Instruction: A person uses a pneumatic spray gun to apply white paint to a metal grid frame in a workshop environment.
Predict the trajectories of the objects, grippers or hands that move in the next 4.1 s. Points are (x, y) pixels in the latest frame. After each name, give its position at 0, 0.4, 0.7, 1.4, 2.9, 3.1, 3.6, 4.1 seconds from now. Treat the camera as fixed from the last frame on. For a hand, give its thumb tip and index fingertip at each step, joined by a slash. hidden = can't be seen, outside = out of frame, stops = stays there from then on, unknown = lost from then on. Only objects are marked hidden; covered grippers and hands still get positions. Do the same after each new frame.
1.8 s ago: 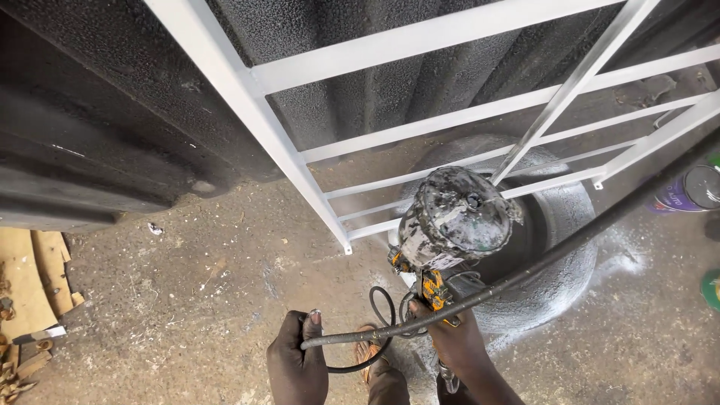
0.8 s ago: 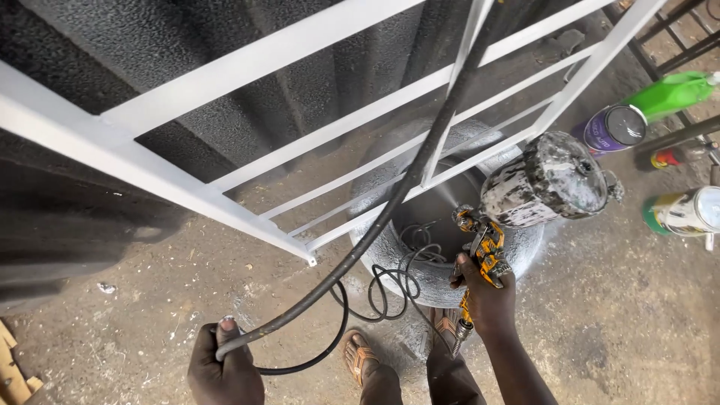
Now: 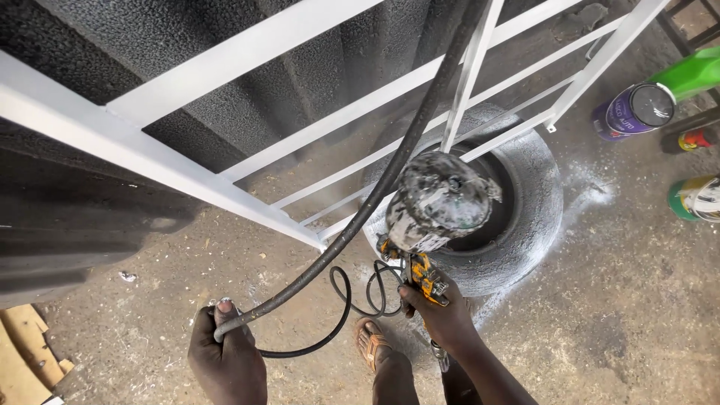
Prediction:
yellow spray gun with paint cup: (428, 228) (474, 222) (484, 223) (525, 211) (509, 245) (513, 243) (508, 234) (508, 232)
black air hose: (313, 273) (307, 273) (316, 265) (324, 257) (472, 211) (475, 218) (473, 212) (473, 219)
left hand: (222, 302)/(235, 336) (217, 299)/(226, 339) (224, 293)/(234, 332) (235, 281)/(245, 316) (457, 239)/(457, 256) (458, 241)/(458, 257) (457, 237)/(458, 252) (455, 240)/(450, 254)
right hand: (405, 289)/(409, 291) (430, 275)/(429, 276) (441, 275)/(442, 269) (460, 257)/(456, 260) (476, 295)/(471, 292) (480, 292)/(473, 284) (479, 285)/(475, 287) (480, 283)/(478, 287)

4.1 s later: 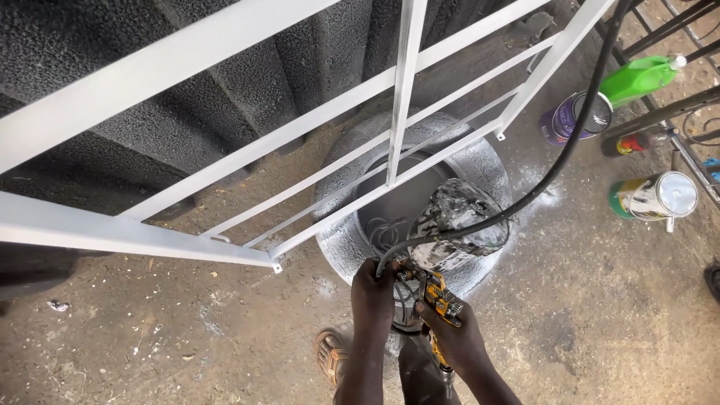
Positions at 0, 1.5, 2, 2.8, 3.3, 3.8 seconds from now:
yellow spray gun with paint cup: (446, 253) (475, 256) (475, 256) (474, 254) (447, 230) (453, 237)
black air hose: (411, 242) (400, 258) (379, 277) (346, 306) (282, 293) (260, 254)
left hand: (393, 264)/(388, 279) (371, 273)/(361, 263) unknown
right hand: (419, 307)/(418, 310) (438, 310)/(429, 300) unknown

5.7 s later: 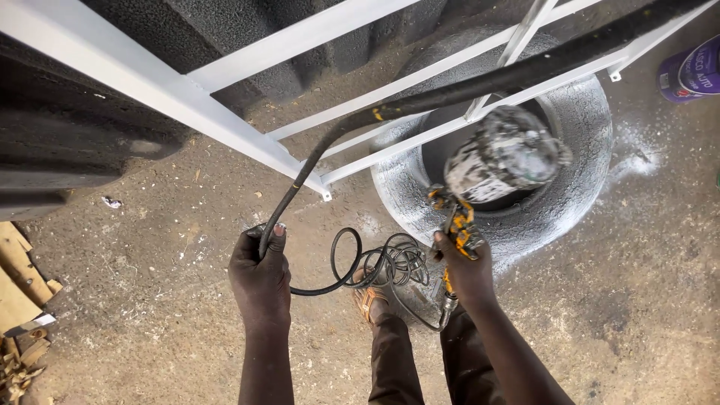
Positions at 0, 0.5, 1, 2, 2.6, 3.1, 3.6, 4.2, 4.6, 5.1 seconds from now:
yellow spray gun with paint cup: (481, 187) (558, 178) (437, 197) (495, 170) (511, 152) (668, 110) outside outside outside (660, 94)
black air hose: (315, 155) (318, 141) (317, 148) (336, 139) (385, 118) (498, 70) (523, 46) (544, 45) (546, 48) (529, 57)
left hand: (279, 228)/(275, 247) (284, 222)/(281, 238) (283, 223)/(280, 241) (301, 214)/(296, 228) (352, 198)/(346, 224) (458, 165)/(454, 190) (504, 138)/(506, 151) (529, 133)/(529, 161) (529, 138)/(533, 159) (513, 147)/(514, 169)
right hand: (438, 237)/(440, 237) (487, 218)/(487, 220) (409, 253)/(411, 253) (446, 225)/(447, 227) (475, 204)/(474, 210) (596, 163)/(591, 170) (694, 124)/(688, 131) outside (686, 133)/(680, 134) (623, 155)/(623, 149)

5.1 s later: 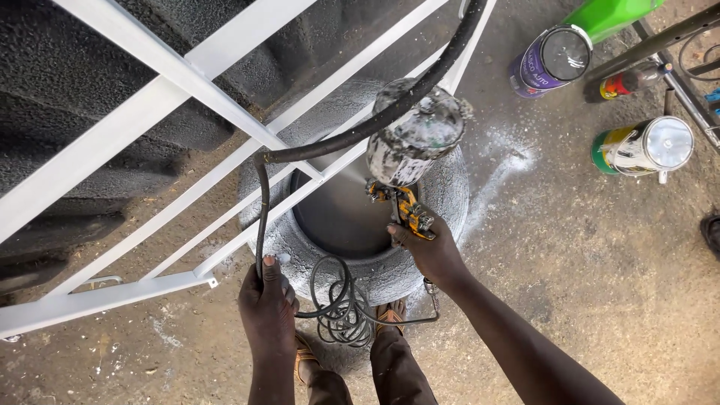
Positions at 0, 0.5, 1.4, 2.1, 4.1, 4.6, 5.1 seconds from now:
yellow spray gun with paint cup: (407, 164) (473, 136) (431, 168) (401, 158) (476, 148) (414, 99) (397, 126)
black air hose: (262, 169) (261, 170) (253, 181) (275, 220) hidden hidden (449, 299)
left hand: (269, 257)/(279, 277) (267, 257)/(277, 277) (261, 265)/(275, 280) (280, 292)/(291, 300) unknown
right hand: (391, 229)/(394, 220) (435, 197)/(436, 199) (395, 241)/(392, 224) (390, 211)/(394, 216) (496, 217)/(499, 225) (437, 177)/(428, 173) (411, 184)/(409, 186)

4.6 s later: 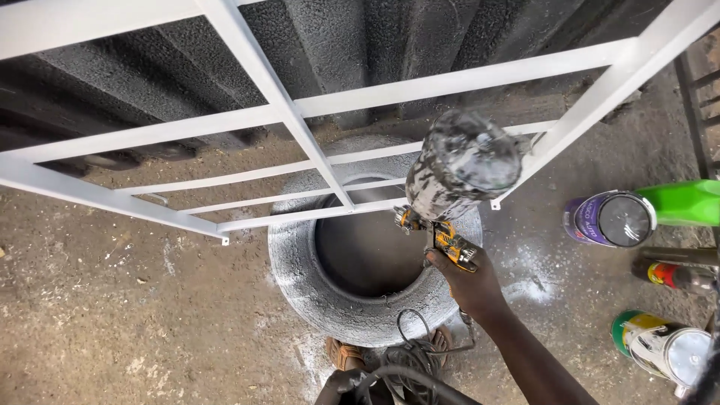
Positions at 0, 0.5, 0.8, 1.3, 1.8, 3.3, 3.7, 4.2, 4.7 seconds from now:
yellow spray gun with paint cup: (450, 197) (430, 208) (421, 210) (424, 205) (440, 188) outside outside outside outside
black air hose: hidden (395, 370) (389, 372) (389, 363) (389, 361) (393, 278) (597, 205) (689, 251) (641, 343)
right hand: (436, 266)/(432, 259) (416, 259)/(414, 259) (412, 259)/(422, 273) (412, 251)/(411, 257) (414, 244)/(409, 249) (438, 128)/(434, 138) (515, 80)/(501, 96) outside outside/(542, 17)

